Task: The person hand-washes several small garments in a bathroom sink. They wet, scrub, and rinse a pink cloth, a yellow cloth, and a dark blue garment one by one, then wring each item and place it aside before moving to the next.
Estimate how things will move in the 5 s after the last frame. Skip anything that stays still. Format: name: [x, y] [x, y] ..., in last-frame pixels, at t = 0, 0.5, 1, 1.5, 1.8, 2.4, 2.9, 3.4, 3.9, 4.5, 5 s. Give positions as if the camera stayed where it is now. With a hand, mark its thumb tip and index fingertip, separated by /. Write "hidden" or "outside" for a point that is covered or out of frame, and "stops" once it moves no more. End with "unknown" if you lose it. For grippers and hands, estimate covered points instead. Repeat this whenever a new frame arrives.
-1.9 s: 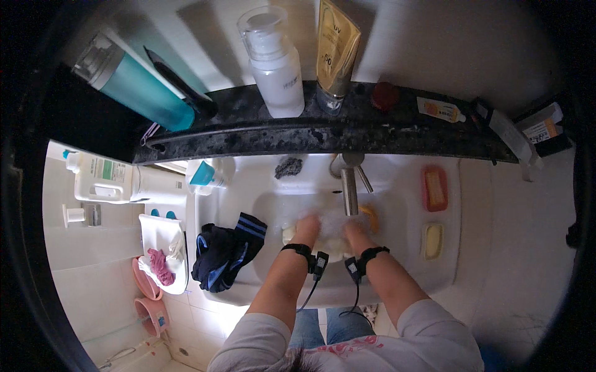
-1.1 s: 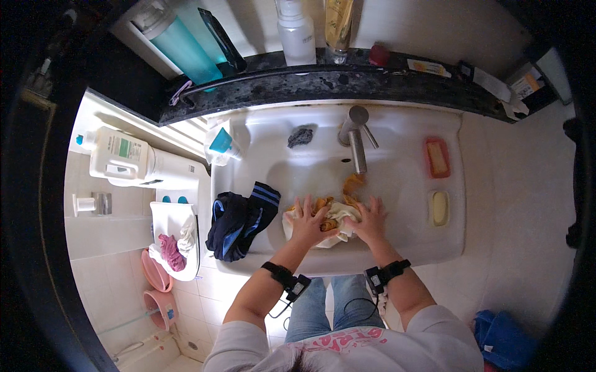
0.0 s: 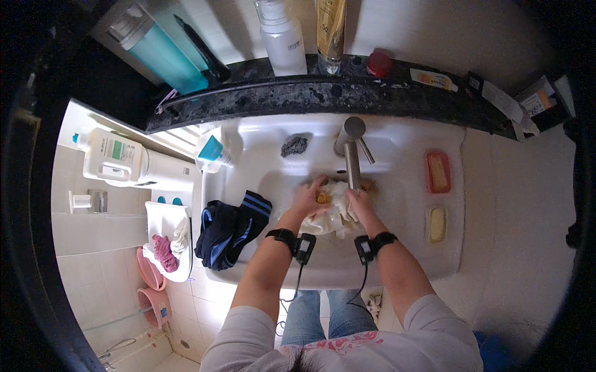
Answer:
cream and mustard yellow shirt: [332, 208] [335, 218] [333, 232] [336, 210] [338, 216] [337, 221] [336, 219] [337, 220] [334, 224] [335, 211] [342, 214]
left hand: [327, 212]/[319, 186] [331, 236]/[324, 204] [322, 219]/[319, 212] [325, 200]/[319, 178] [321, 229]/[320, 217] [333, 224]/[326, 211] [329, 207]/[323, 195] [323, 232]/[326, 208] [330, 220]/[330, 193] [325, 207]/[320, 189] [334, 230]/[322, 196]
right hand: [346, 195]/[348, 199] [344, 224]/[362, 202] [343, 215]/[347, 206] [346, 200]/[351, 191] [343, 234]/[353, 209] [342, 220]/[353, 199] [347, 202]/[352, 199] [342, 233]/[360, 206] [345, 220]/[351, 208] [352, 199]/[359, 196] [344, 224]/[360, 195]

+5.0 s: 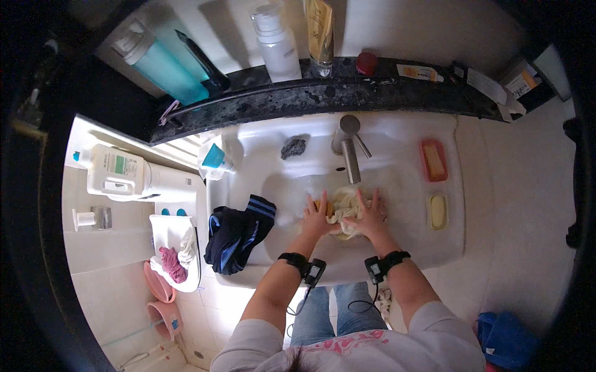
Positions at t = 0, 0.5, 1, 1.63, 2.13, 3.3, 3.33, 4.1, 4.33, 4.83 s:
cream and mustard yellow shirt: [345, 210] [336, 220] [340, 205] [343, 214] [340, 210] [352, 214] [354, 215] [334, 227] [348, 230] [352, 226]
left hand: [338, 227]/[324, 195] [331, 218]/[328, 195] [327, 216]/[322, 187] [337, 238]/[332, 211] [328, 217]/[326, 205] [335, 224]/[325, 201] [341, 225]/[332, 200] [296, 250]/[276, 229] [335, 246]/[321, 220] [332, 242]/[332, 221]
right hand: [348, 220]/[360, 191] [347, 205]/[353, 199] [350, 195]/[357, 190] [347, 222]/[352, 204] [352, 202]/[356, 198] [362, 220]/[365, 207] [358, 224]/[361, 205] [389, 208]/[378, 200] [379, 243]/[368, 218] [385, 220]/[384, 212]

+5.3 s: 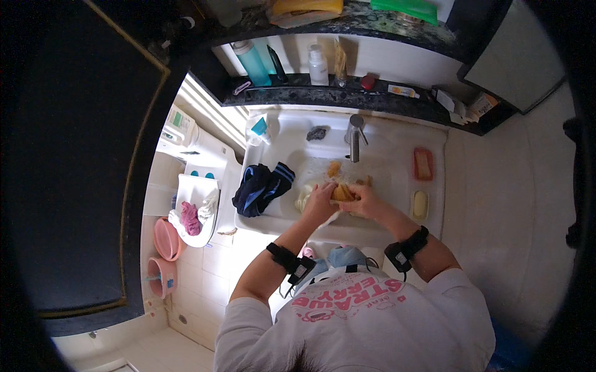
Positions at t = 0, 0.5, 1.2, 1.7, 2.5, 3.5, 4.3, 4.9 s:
cream and mustard yellow shirt: [339, 193] [324, 176] [342, 192] [325, 184] [314, 196] [341, 172] [338, 198] [339, 206]
left hand: [342, 204]/[336, 184] [309, 163]/[299, 145] [344, 189]/[338, 183] [305, 165]/[319, 165] [282, 164]/[278, 173] [318, 130]/[308, 109] [327, 208]/[336, 189] [334, 207]/[333, 200]
right hand: [344, 208]/[341, 199] [360, 191]/[360, 175] [351, 187]/[347, 169] [345, 185]/[340, 176] [350, 181]/[354, 178] [418, 147]/[435, 122] [352, 205]/[361, 184] [354, 206]/[355, 208]

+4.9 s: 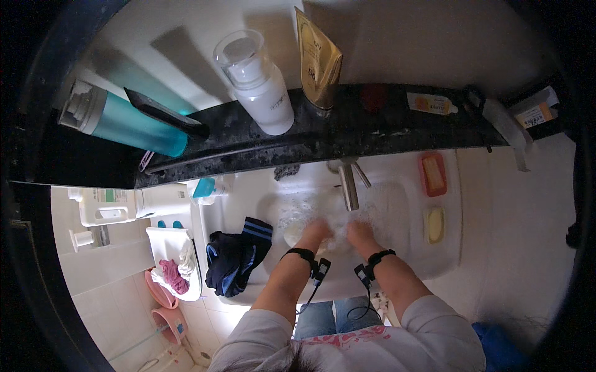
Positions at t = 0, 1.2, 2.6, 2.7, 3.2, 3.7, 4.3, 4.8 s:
cream and mustard yellow shirt: [333, 234] [336, 248] [358, 265] [361, 277] [487, 297] [401, 247] [334, 263] [355, 265]
left hand: [328, 238]/[324, 228] [334, 282]/[328, 260] [377, 277]/[372, 217] [358, 273]/[309, 199] [373, 263]/[303, 225] [331, 220]/[319, 190] [344, 248]/[321, 209] [342, 281]/[293, 216]
right hand: [351, 230]/[352, 232] [343, 260]/[332, 227] [359, 233]/[384, 192] [396, 240]/[409, 191] unknown

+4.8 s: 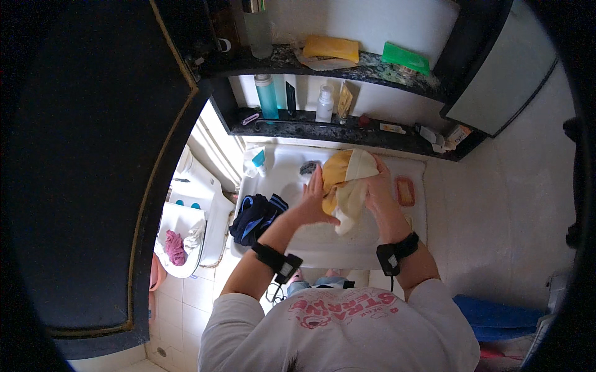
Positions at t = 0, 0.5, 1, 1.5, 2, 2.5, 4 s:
cream and mustard yellow shirt: [348, 184] [348, 176] [339, 201] [344, 191] [343, 196] [341, 222] [365, 174]
left hand: [337, 221]/[320, 166] [350, 200]/[350, 174] [325, 215]/[332, 191] [360, 211]/[347, 181] [346, 218]/[358, 192] [345, 225]/[349, 217] [341, 213]/[341, 185]
right hand: [352, 168]/[358, 152] [355, 176]/[363, 140] [354, 178]/[354, 169] [351, 185]/[358, 162] [352, 197]/[347, 175] [346, 231]/[340, 215] [355, 185]/[356, 164]

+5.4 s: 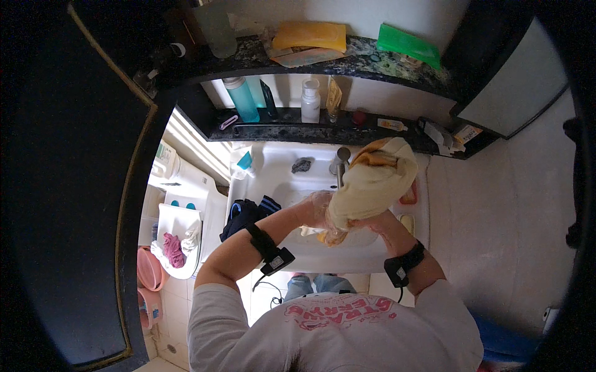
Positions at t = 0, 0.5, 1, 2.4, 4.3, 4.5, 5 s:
cream and mustard yellow shirt: [368, 184] [348, 223] [383, 194] [359, 190] [344, 238] [358, 219] [363, 203]
left hand: [341, 229]/[351, 203] [346, 206]/[352, 204] [362, 218]/[363, 164] [339, 209]/[328, 172] [341, 227]/[342, 227] [326, 191]/[336, 202] [310, 182]/[337, 179]
right hand: [350, 219]/[343, 189] [364, 229]/[336, 218] [355, 203]/[363, 182] [339, 197]/[345, 175] [339, 247]/[334, 219] [339, 237]/[336, 209] [356, 212]/[364, 181]

